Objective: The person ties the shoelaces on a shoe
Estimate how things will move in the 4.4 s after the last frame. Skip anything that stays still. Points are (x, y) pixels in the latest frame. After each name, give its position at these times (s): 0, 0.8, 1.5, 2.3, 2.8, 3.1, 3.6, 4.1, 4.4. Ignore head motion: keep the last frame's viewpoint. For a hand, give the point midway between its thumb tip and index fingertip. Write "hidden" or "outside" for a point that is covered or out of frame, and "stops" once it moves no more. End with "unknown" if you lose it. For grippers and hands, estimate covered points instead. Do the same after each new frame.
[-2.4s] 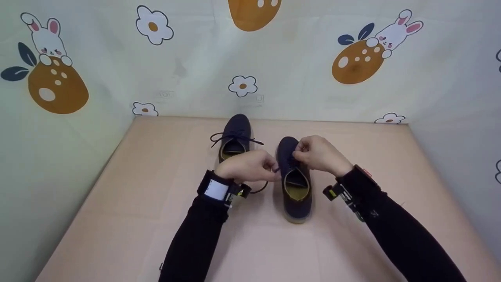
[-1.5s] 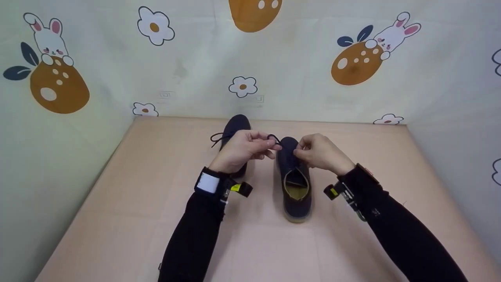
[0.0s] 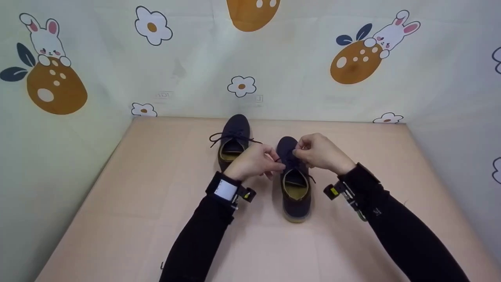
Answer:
left hand: (278, 167) (283, 159) (285, 165) (287, 170) (285, 156) (287, 157) (284, 160) (283, 165) (282, 165)
right hand: (293, 156) (293, 157) (292, 158) (291, 156) (289, 160) (288, 163) (296, 171) (314, 171) (306, 164)

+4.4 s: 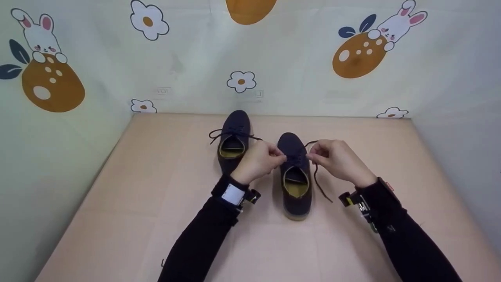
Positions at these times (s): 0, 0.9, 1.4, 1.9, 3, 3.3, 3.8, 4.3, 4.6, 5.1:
left hand: (282, 162) (281, 160) (285, 165) (285, 158) (286, 161) (281, 161) (269, 161) (273, 163) (270, 168) (268, 163)
right hand: (306, 161) (294, 161) (302, 163) (299, 160) (295, 169) (302, 165) (313, 166) (311, 167) (318, 169) (318, 164)

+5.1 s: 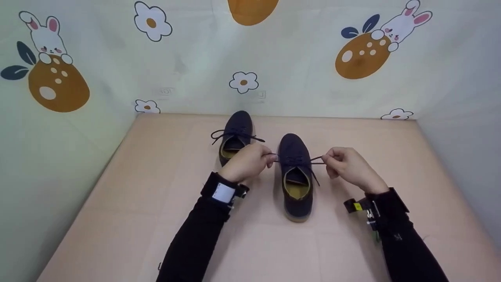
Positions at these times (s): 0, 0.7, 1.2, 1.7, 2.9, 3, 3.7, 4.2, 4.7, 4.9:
left hand: (269, 164) (266, 161) (262, 167) (262, 169) (260, 164) (260, 164) (257, 169) stops
right hand: (320, 165) (310, 164) (320, 170) (325, 171) (318, 175) (319, 174) (320, 175) (322, 177) (324, 176) (325, 172)

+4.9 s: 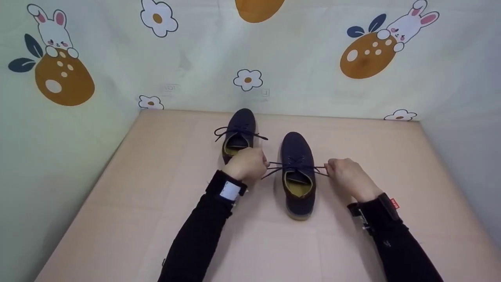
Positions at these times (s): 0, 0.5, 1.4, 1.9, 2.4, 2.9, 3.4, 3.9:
left hand: (259, 168) (261, 166) (281, 183) (285, 181) stops
right hand: (327, 171) (330, 170) (315, 181) (308, 184) stops

